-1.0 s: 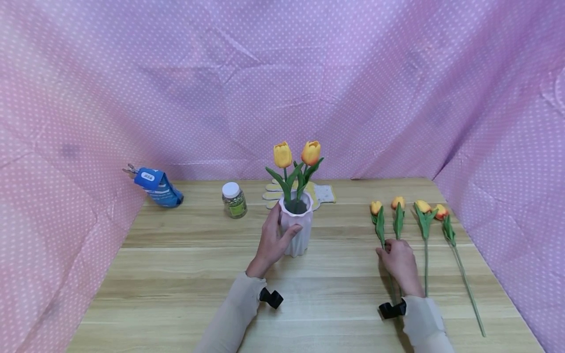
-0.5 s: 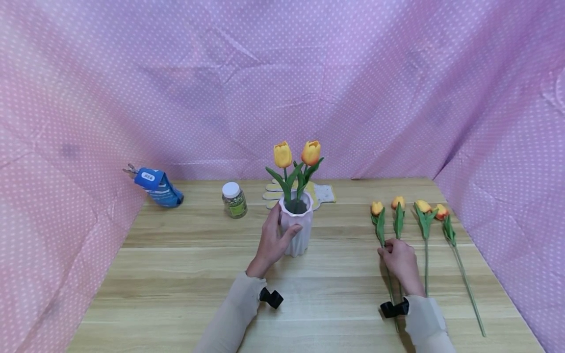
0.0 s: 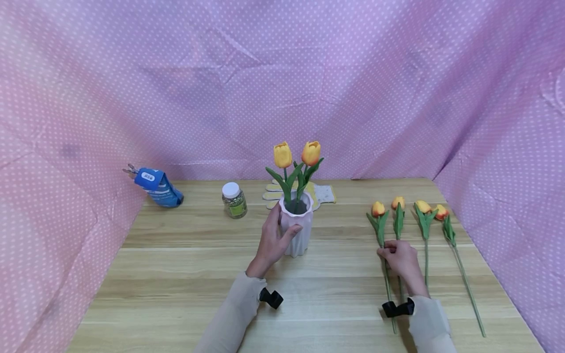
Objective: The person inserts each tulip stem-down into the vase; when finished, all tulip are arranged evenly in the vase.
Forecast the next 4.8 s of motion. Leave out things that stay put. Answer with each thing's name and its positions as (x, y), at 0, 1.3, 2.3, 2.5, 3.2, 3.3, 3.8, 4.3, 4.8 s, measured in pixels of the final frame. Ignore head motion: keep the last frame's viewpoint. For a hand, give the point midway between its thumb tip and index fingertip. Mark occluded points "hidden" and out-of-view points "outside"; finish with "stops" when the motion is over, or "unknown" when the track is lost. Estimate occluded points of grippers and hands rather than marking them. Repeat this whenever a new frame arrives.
yellow-orange tulip with green stem: (381, 243) (389, 234) (399, 227) (406, 224) (418, 218) (420, 216) (425, 203) (425, 190) (423, 180)
right hand: (382, 250) (382, 239) (396, 230) (401, 227) (417, 217) (420, 215) (421, 203) (422, 190) (419, 179)

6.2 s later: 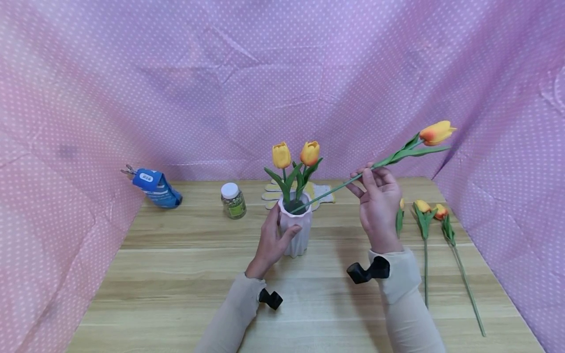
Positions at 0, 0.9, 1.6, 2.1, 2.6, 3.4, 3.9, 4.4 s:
yellow-orange tulip with green stem: (378, 166) (346, 178) (330, 188) (330, 188) (330, 187) (324, 191) (312, 199) (312, 201)
right hand: (365, 166) (333, 182) (319, 199) (336, 184) (356, 168) (353, 171) (326, 185) (329, 191)

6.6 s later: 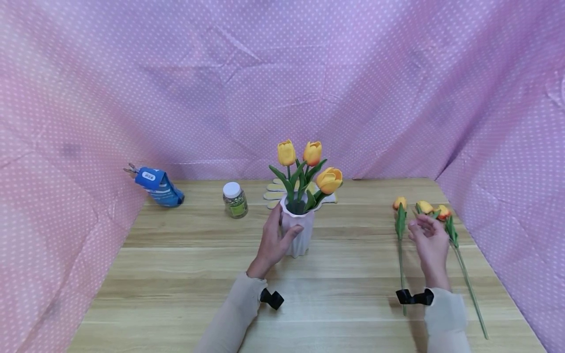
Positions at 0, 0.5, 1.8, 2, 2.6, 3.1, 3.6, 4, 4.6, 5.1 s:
yellow-orange tulip with green stem: (401, 240) (401, 240) (400, 240) (399, 240) (399, 240) (397, 240) (394, 238) (393, 235) (396, 230) (401, 226)
right hand: (414, 221) (406, 229) (400, 247) (400, 248) (400, 248) (397, 247) (392, 241) (393, 237) (396, 231) (400, 229)

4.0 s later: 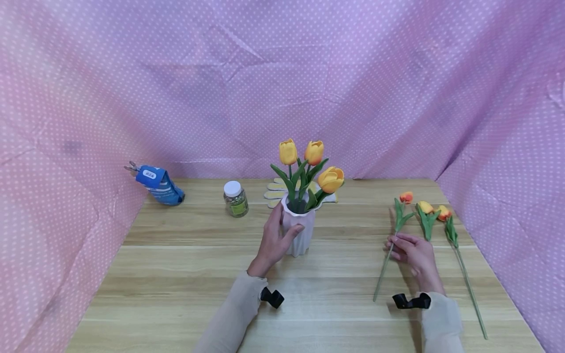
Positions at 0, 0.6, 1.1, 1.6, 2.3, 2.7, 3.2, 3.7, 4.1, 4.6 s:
yellow-orange tulip with green stem: (395, 234) (397, 229) (403, 226) (408, 222) (414, 218) (416, 213) (419, 205) (415, 197) (406, 191) (395, 186)
right hand: (393, 237) (397, 231) (400, 229) (405, 225) (410, 220) (412, 215) (415, 208) (410, 199) (402, 192) (390, 186)

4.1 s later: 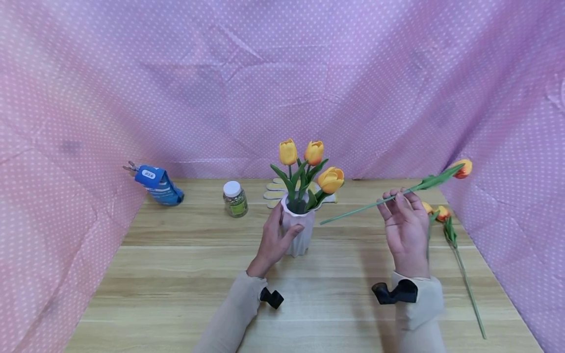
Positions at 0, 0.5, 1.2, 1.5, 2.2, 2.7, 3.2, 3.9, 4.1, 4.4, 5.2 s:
yellow-orange tulip with green stem: (405, 191) (395, 186) (387, 181) (388, 181) (376, 189) (353, 195) (337, 194) (329, 198) (330, 197) (330, 197) (316, 202)
right hand: (402, 192) (389, 187) (377, 181) (376, 182) (364, 191) (340, 195) (325, 199) (320, 204) (336, 200) (365, 200) (344, 203)

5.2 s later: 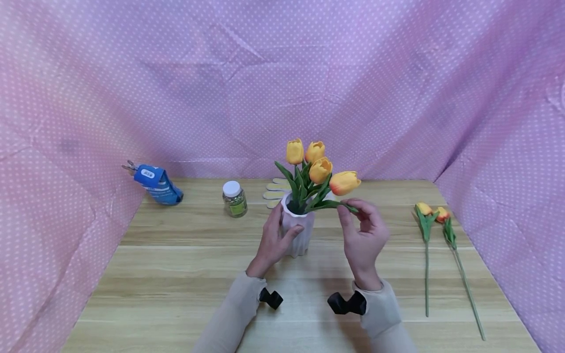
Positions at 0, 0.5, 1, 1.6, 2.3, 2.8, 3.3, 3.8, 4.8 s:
yellow-orange tulip with green stem: (316, 203) (304, 203) (307, 206) stops
right hand: (344, 204) (322, 204) (326, 203) (346, 209) (399, 210) (423, 213) (435, 222) (430, 233) (427, 250)

